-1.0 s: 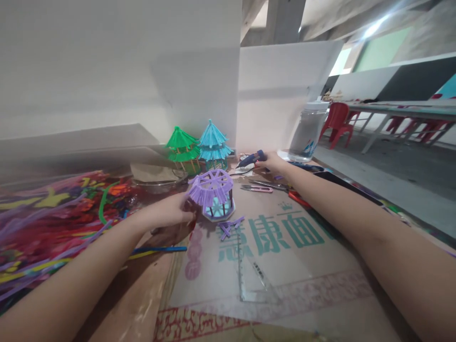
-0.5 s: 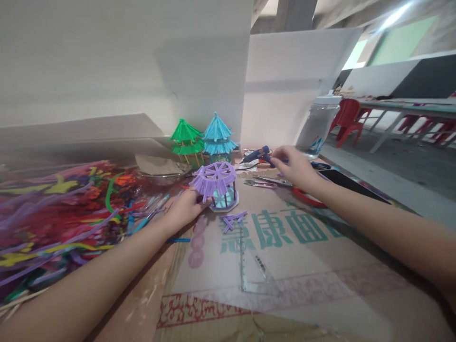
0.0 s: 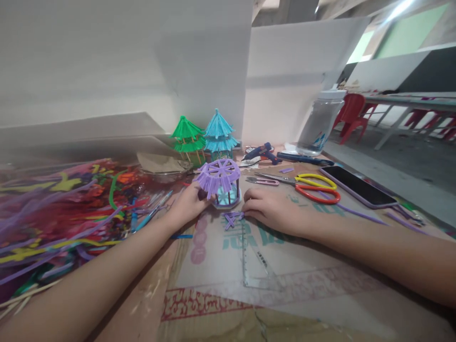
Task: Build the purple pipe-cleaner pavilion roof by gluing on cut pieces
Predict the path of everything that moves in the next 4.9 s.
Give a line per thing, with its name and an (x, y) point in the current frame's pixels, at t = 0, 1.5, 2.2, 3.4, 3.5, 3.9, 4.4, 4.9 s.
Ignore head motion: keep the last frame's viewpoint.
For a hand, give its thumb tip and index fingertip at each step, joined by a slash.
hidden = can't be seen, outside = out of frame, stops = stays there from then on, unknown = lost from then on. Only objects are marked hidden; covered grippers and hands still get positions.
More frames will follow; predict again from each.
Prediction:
short purple pipe-cleaner piece: (241, 214) (240, 195) (241, 189) hidden hidden hidden hidden hidden
right hand: (243, 211)/(241, 214) (231, 205)/(237, 213) (234, 208)/(247, 221) (234, 191)/(229, 180) (234, 191)/(229, 180) (230, 193)/(224, 182) (231, 197)/(225, 178) (238, 195)/(230, 187)

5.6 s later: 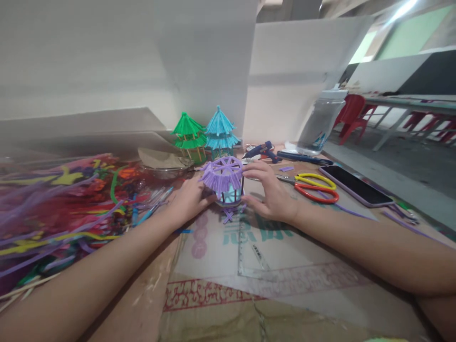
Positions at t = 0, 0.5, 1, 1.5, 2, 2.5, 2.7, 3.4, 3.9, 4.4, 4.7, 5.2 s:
purple pipe-cleaner pavilion: (225, 181) (229, 180) (230, 181) (231, 182) (230, 182) (231, 181) (231, 181) (231, 180) (226, 180) (228, 179) (227, 180) (231, 174)
left hand: (217, 194)/(219, 184) (214, 181)/(208, 175) (226, 193)/(230, 173) (224, 189)/(228, 174) (222, 187)/(225, 174) (223, 188)/(227, 171) (223, 189)/(229, 177) (226, 188)/(226, 169) (197, 184)/(203, 187) (213, 194)/(211, 194) (217, 193)/(215, 196) (217, 192)/(213, 188)
right hand: (243, 197)/(242, 175) (249, 179)/(245, 182) (241, 188)/(241, 194) (241, 188)/(242, 193) (240, 188)/(243, 193) (241, 187)/(243, 193) (241, 187)/(242, 193) (240, 187)/(241, 192) (246, 178)/(242, 168) (249, 174)/(253, 181) (244, 186)/(243, 189) (247, 178)/(243, 182)

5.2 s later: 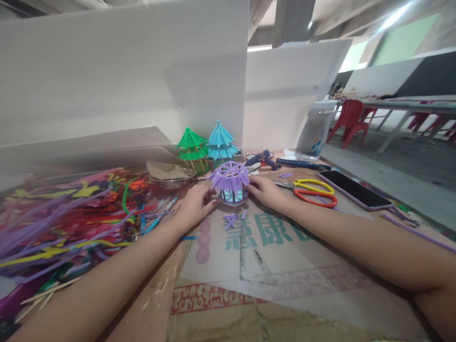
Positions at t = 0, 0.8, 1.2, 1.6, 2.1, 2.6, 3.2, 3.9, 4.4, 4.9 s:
purple pipe-cleaner pavilion: (232, 182) (235, 180) (241, 186) (237, 183) (229, 181) (225, 185) (228, 184) (223, 183) stops
right hand: (247, 186)/(244, 190) (250, 184)/(246, 190) (251, 186)/(243, 184) (250, 184)/(243, 186) (245, 188)/(243, 192) (243, 193)/(239, 195) (245, 191)/(239, 194) (261, 165)/(265, 166) (261, 169)/(264, 165) (262, 160)/(263, 161)

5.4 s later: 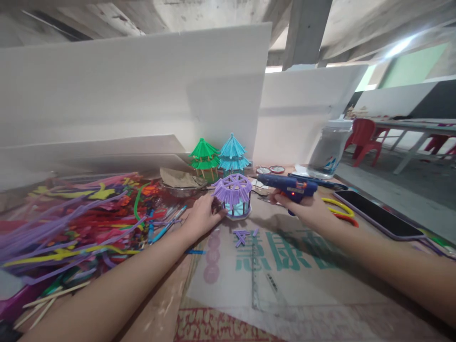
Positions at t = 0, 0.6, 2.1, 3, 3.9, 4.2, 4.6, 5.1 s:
dark blue hot glue gun: (289, 184) (290, 195) (290, 199) (287, 195) (287, 195) (286, 194) (282, 204) (281, 205)
left hand: (223, 210)/(218, 207) (224, 211)/(224, 198) (245, 233)/(258, 209) (214, 205)/(212, 194) (228, 209)/(224, 204) (226, 211)/(223, 206) (226, 210)/(222, 206) (226, 210)/(224, 202)
right hand: (272, 193)/(274, 195) (274, 207)/(271, 203) (272, 211)/(277, 217) (271, 204)/(283, 204) (272, 202)/(284, 202) (271, 202)/(284, 203) (273, 214)/(284, 211) (273, 215)/(281, 211)

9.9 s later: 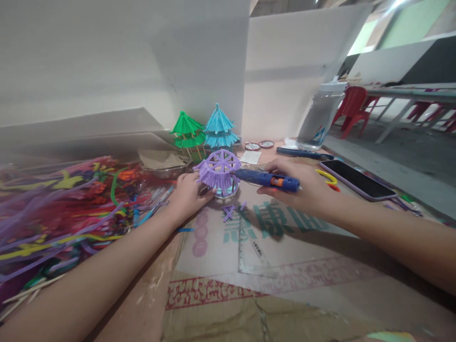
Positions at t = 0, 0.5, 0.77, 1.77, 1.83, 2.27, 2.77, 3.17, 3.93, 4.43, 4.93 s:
purple pipe-cleaner pavilion: (220, 173) (220, 174) (219, 173) (219, 173) (219, 172) (219, 174) (221, 174) (214, 160) (227, 186) (224, 188) (223, 188)
dark blue hot glue gun: (269, 179) (272, 177) (270, 176) (271, 134) (268, 133) (275, 133) (284, 120) (272, 131) (276, 133) (260, 146) (259, 146)
right hand: (259, 188)/(264, 178) (259, 186)/(266, 176) (259, 187)/(266, 177) (263, 142)/(264, 139) (261, 143)/(262, 138) (265, 145)/(261, 140) (272, 129)/(270, 135) (267, 135)/(260, 150) (268, 141)/(269, 141) (261, 156)/(262, 151) (271, 157)/(272, 150)

